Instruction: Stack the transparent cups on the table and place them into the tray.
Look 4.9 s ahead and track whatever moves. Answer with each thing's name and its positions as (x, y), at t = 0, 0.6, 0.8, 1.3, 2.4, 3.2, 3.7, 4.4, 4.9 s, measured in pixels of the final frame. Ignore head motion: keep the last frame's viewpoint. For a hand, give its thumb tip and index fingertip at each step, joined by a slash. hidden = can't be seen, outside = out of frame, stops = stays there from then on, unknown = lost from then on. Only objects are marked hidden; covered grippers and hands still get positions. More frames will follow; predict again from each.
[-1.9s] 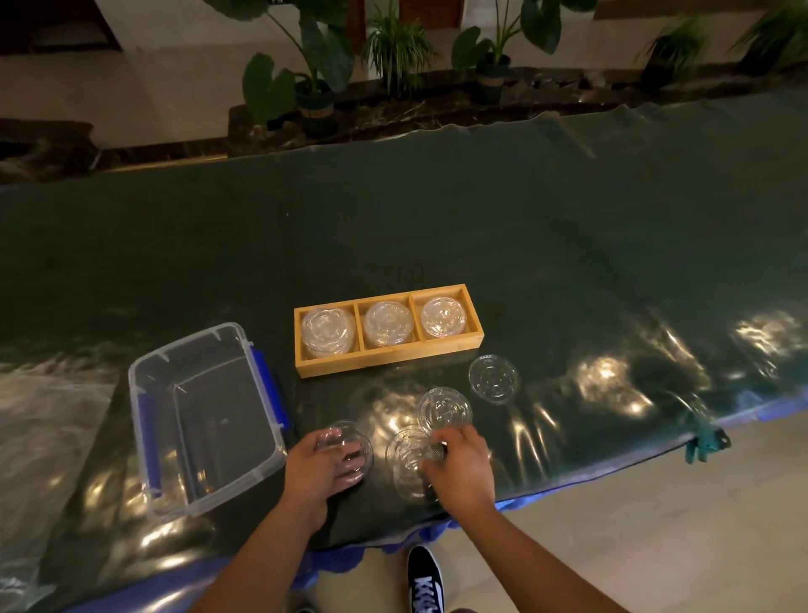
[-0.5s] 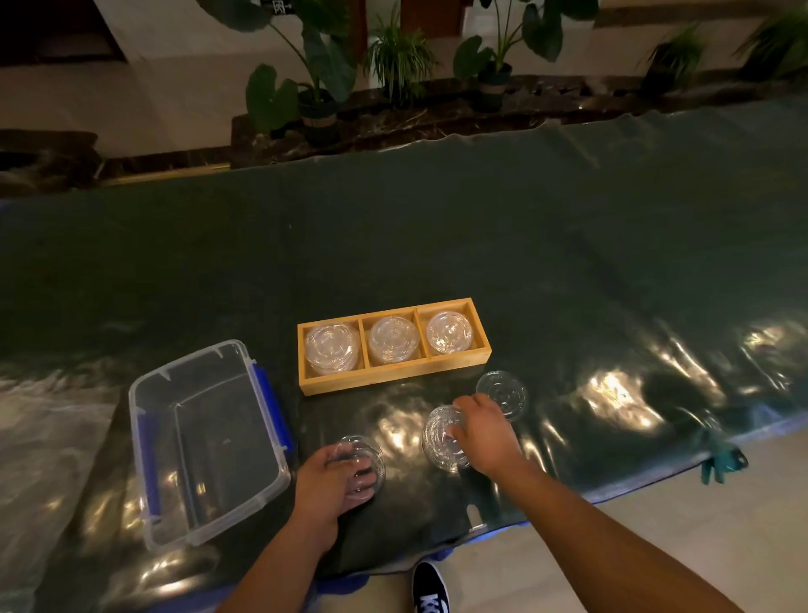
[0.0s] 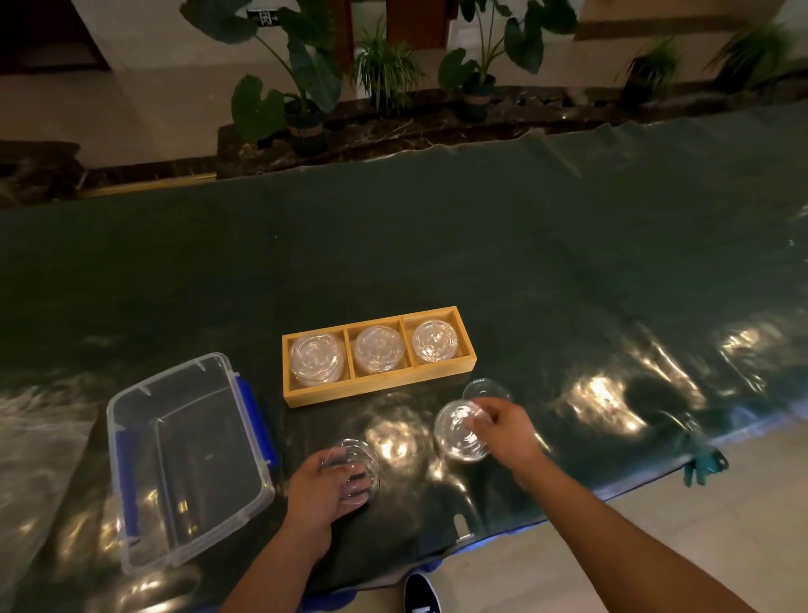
transparent plastic cup: (462, 430) (483, 405) (484, 401) (396, 435) (455, 345) (435, 341) (435, 341) (436, 334) (436, 334)
transparent plastic cup: (352, 468) (361, 467) (366, 464) (394, 445) (454, 346) hidden hidden hidden hidden
transparent plastic cup: (462, 432) (485, 404) (486, 400) (396, 439) (454, 345) hidden hidden hidden hidden
transparent plastic cup: (487, 401) (487, 401) (486, 401) (396, 440) (454, 345) hidden hidden hidden hidden
left hand: (350, 474)/(346, 454) (360, 472)/(356, 454) (366, 471)/(360, 453) (384, 422)/(389, 423) (378, 464)/(362, 410) (378, 462)/(360, 408) (383, 460)/(358, 411) stops
right hand: (472, 422)/(469, 406) (491, 395)/(498, 381) (492, 390)/(495, 377) (406, 422)/(406, 407) (467, 341)/(471, 329) (448, 324)/(453, 315) (451, 327)/(456, 317) (416, 354)/(427, 312) (417, 355)/(428, 313)

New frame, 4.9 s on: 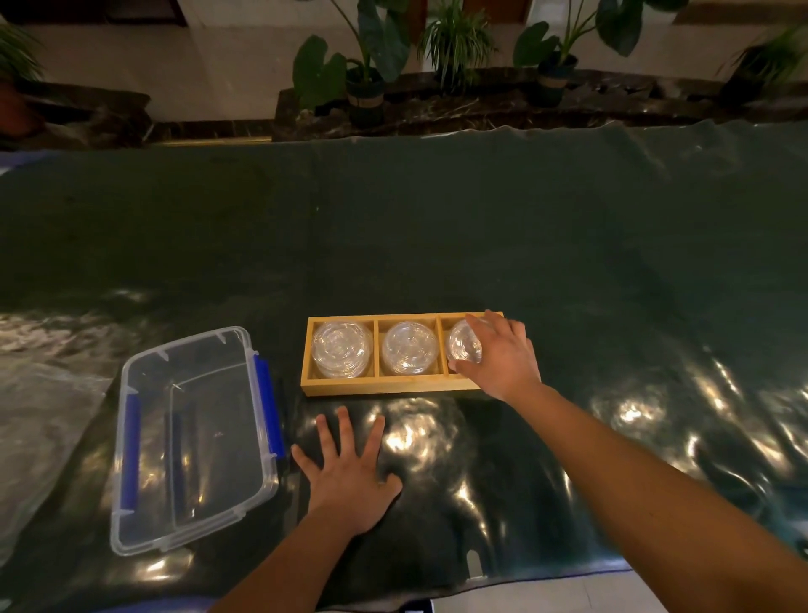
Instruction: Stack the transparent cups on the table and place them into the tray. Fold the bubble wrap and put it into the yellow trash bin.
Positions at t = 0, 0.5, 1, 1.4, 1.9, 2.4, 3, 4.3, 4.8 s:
clear bubble wrap sheet: (38, 436) (38, 436) (38, 436) (38, 436) (38, 436) (38, 436) (43, 417) (215, 300) (139, 301)
left hand: (398, 472)/(378, 413) (388, 452)/(372, 403) (275, 387)/(242, 323) (84, 439)/(30, 374) outside outside outside outside outside
right hand: (450, 362)/(470, 315) (451, 360)/(468, 315) (347, 335)/(352, 283) (187, 359)/(195, 297) outside/(8, 388) (19, 410)/(33, 349) (25, 343)/(18, 354) (180, 360)/(165, 348) (180, 422)/(185, 413)

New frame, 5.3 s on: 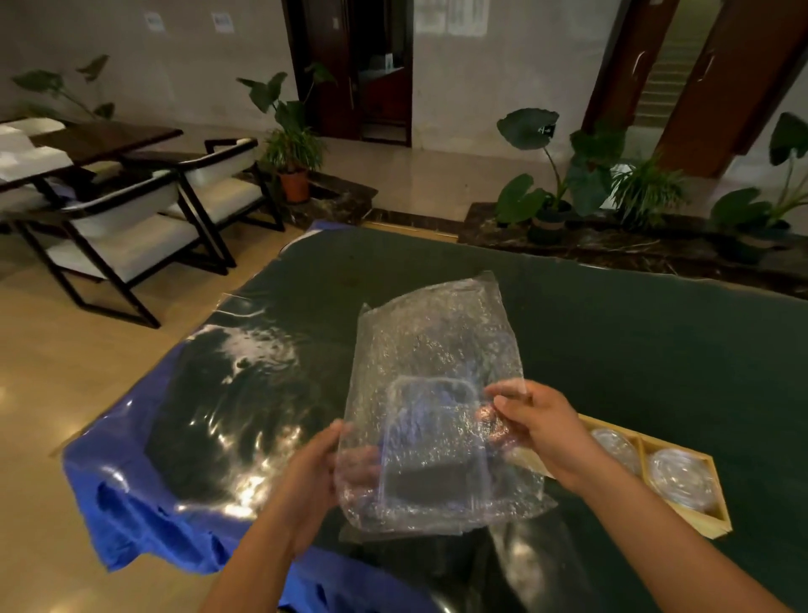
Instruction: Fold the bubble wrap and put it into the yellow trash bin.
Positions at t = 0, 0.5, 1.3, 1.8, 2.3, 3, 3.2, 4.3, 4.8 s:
clear bubble wrap sheet: (436, 407) (462, 416) (459, 445) (447, 452) (444, 402) (443, 441) (448, 429) (454, 475) (449, 432)
left hand: (351, 431)/(367, 436) (371, 428)/(383, 398) (362, 442)/(376, 433) (370, 439)/(366, 389) (383, 453)/(376, 416) (405, 430)/(412, 406) (409, 425)/(412, 401) (401, 405)/(415, 428) (412, 422)/(367, 368)
right hand: (496, 404)/(483, 396) (518, 403)/(508, 389) (529, 422)/(522, 421) (552, 385)/(528, 377) (506, 415)/(515, 393) (499, 369)/(505, 347) (472, 427)/(466, 409) (502, 443)/(490, 440) (493, 439)/(499, 417)

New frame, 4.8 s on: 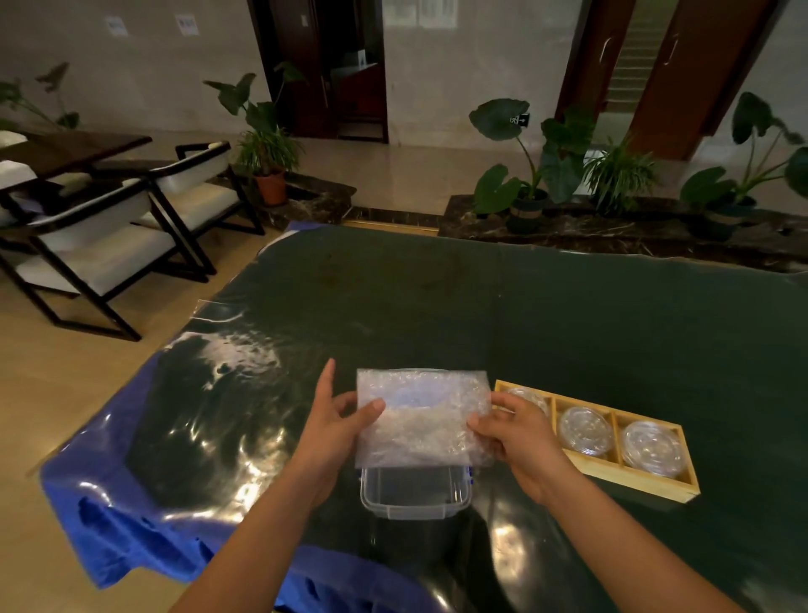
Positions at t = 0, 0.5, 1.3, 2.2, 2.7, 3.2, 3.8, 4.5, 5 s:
clear bubble wrap sheet: (423, 418) (421, 402) (440, 478) (420, 408) (419, 422) (428, 427) (434, 448) (430, 442) (420, 436)
left hand: (385, 411)/(340, 363) (381, 439)/(372, 405) (410, 391)/(420, 383) (398, 439)/(402, 430) (381, 427)/(388, 415) (392, 435)/(402, 401) (412, 454)/(405, 408) (403, 416)/(412, 415) (392, 448)/(394, 443)
right hand: (466, 422)/(472, 401) (459, 426)/(460, 415) (471, 426)/(464, 425) (426, 424)/(427, 405) (437, 434)/(438, 424) (448, 425)/(444, 410) (468, 432)/(447, 411) (454, 434)/(463, 402) (453, 435)/(453, 436)

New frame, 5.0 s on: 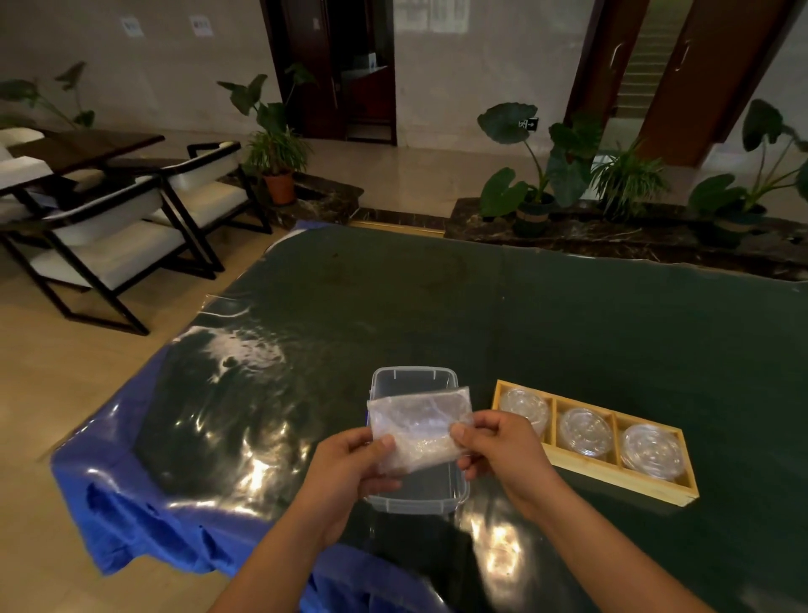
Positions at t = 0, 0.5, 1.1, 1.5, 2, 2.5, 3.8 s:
clear bubble wrap sheet: (420, 430) (305, 450) (130, 545) outside outside outside outside
left hand: (392, 441)/(395, 437) (271, 476)/(279, 470) (101, 603)/(102, 586) outside outside outside outside
right hand: (452, 430)/(452, 431) (340, 438)/(340, 441) (173, 519)/(176, 518) (148, 564)/(153, 561) (201, 528)/(197, 498) (206, 526)/(200, 498) (194, 542)/(197, 494)

